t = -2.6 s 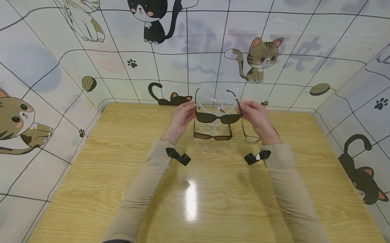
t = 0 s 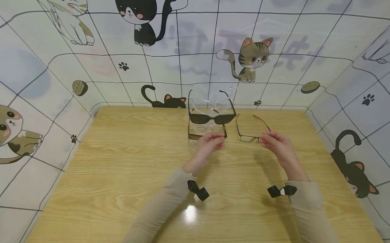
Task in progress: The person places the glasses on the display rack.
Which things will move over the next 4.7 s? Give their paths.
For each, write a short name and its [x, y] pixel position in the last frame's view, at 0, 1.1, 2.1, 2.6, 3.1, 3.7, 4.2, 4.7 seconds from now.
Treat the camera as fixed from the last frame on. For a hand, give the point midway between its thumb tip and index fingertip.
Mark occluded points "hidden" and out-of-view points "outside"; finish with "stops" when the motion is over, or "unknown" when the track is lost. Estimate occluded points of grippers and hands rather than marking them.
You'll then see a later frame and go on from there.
thin-framed clear glasses with orange-brown arms: [255, 137] [255, 137] [259, 138] [263, 139] [271, 141] [279, 143] [286, 144] [293, 143]
left hand: [226, 137] [246, 135] [245, 133] [248, 134] [253, 134] [259, 133] [264, 133] [267, 130]
right hand: [266, 135] [279, 137] [278, 133] [281, 135] [292, 136] [302, 138] [311, 139] [320, 138]

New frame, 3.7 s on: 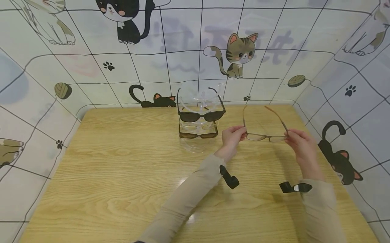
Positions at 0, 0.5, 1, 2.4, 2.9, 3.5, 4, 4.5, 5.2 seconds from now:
thin-framed clear glasses with orange-brown arms: [268, 136] [274, 137] [279, 136] [266, 123] [253, 120] [236, 113] [219, 106] [206, 101] [202, 101]
left hand: [249, 128] [253, 127] [257, 125] [240, 113] [227, 110] [209, 104] [193, 99] [181, 92] [180, 93]
right hand: [290, 131] [299, 131] [307, 129] [296, 114] [281, 109] [263, 101] [245, 94] [231, 90] [227, 93]

